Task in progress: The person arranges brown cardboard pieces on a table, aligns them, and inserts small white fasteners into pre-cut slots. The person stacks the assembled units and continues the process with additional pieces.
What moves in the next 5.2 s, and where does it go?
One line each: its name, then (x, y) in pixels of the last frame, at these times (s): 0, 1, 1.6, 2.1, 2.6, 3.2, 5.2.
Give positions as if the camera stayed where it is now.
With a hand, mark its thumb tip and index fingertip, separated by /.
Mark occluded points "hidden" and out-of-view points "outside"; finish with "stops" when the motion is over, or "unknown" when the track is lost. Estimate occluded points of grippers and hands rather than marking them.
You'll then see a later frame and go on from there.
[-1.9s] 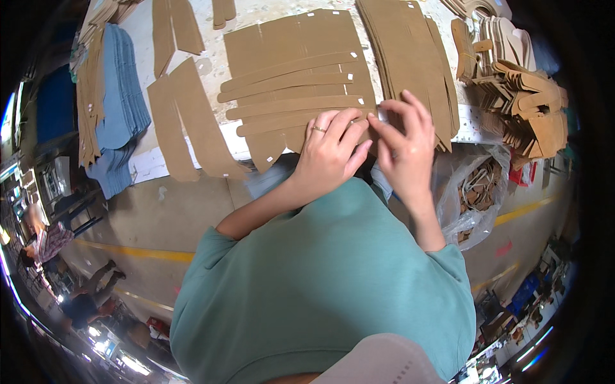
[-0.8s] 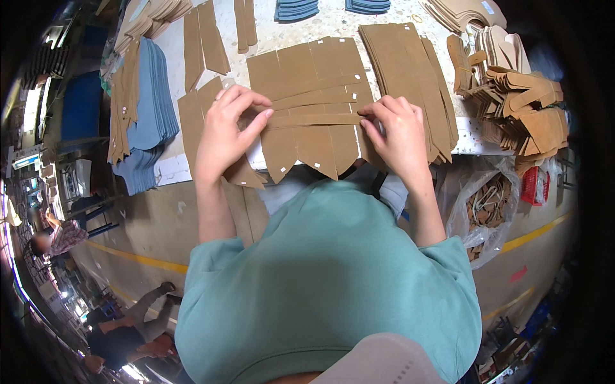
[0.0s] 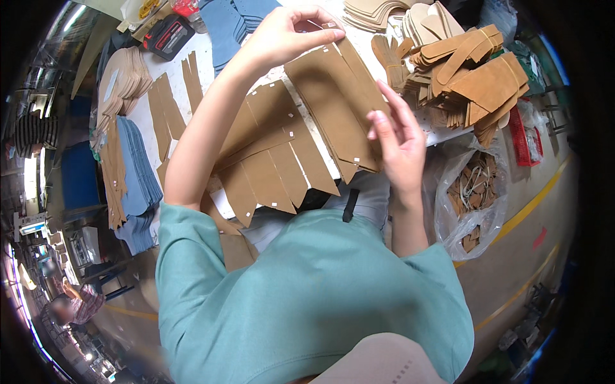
bunch of narrow brown strips: (363, 79) (371, 95) (371, 95) (371, 95) (371, 95) hidden hidden
bunch of narrow brown strips: (258, 137) (258, 137) (257, 145) (263, 144) (295, 110) (376, 90) (377, 95)
pair of pointed brown panels: (296, 154) (296, 154) (296, 154) (296, 154) (296, 154) (296, 154) (274, 148)
left hand: (336, 40)/(337, 30) (299, 45)/(301, 36) (280, 123)/(278, 111) (288, 125)/(294, 119) (295, 95)/(302, 83) (345, 51)/(346, 48) (255, 94)/(253, 82)
right hand: (375, 115)/(379, 86) (400, 128)/(399, 114) (298, 141)/(300, 132) (300, 123)/(300, 107) (289, 123)/(289, 86) (397, 123)/(399, 109) (315, 190)/(317, 194)

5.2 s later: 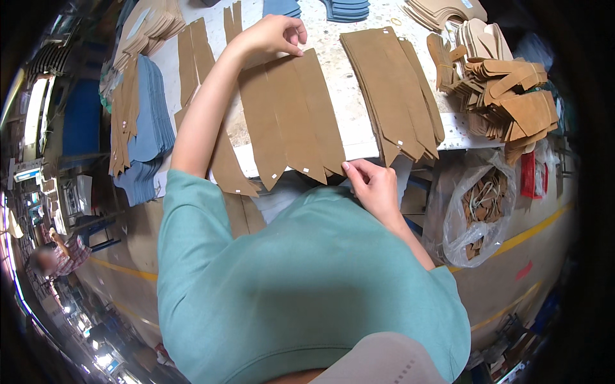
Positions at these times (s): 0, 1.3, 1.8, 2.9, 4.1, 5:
pair of pointed brown panels: (312, 113) (381, 92) (396, 92) (396, 92) (396, 92) hidden
pair of pointed brown panels: (267, 120) (267, 120) (277, 121) (260, 128) (384, 93) (386, 94)
left hand: (300, 56)/(299, 44) (382, 27)/(377, 19) (278, 62)/(275, 53) (247, 71)/(245, 65) (362, 39)/(364, 25) (357, 36)/(354, 26)
right hand: (345, 165)/(345, 170) (427, 144)/(433, 154) (336, 182)/(338, 179) (294, 195)/(294, 201) (397, 150)/(391, 169) (401, 154)/(391, 152)

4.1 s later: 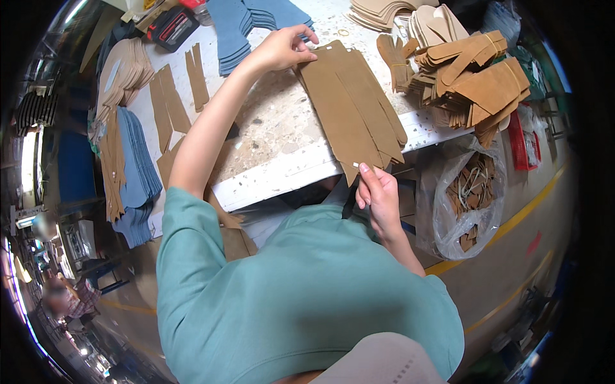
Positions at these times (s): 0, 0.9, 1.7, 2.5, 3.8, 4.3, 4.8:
left hand: (313, 58)/(313, 43) (308, 57)/(304, 47) (347, 186)/(350, 164) (348, 185)/(359, 164) (298, 252)/(309, 243) (295, 225)/(294, 217) (181, 212)/(172, 208)
right hand: (362, 161)/(360, 181) (368, 164)/(359, 164) (368, 72)/(363, 59) (369, 73)/(370, 67) (321, 118)/(326, 83) (263, 186)/(253, 168) (241, 204)/(224, 196)

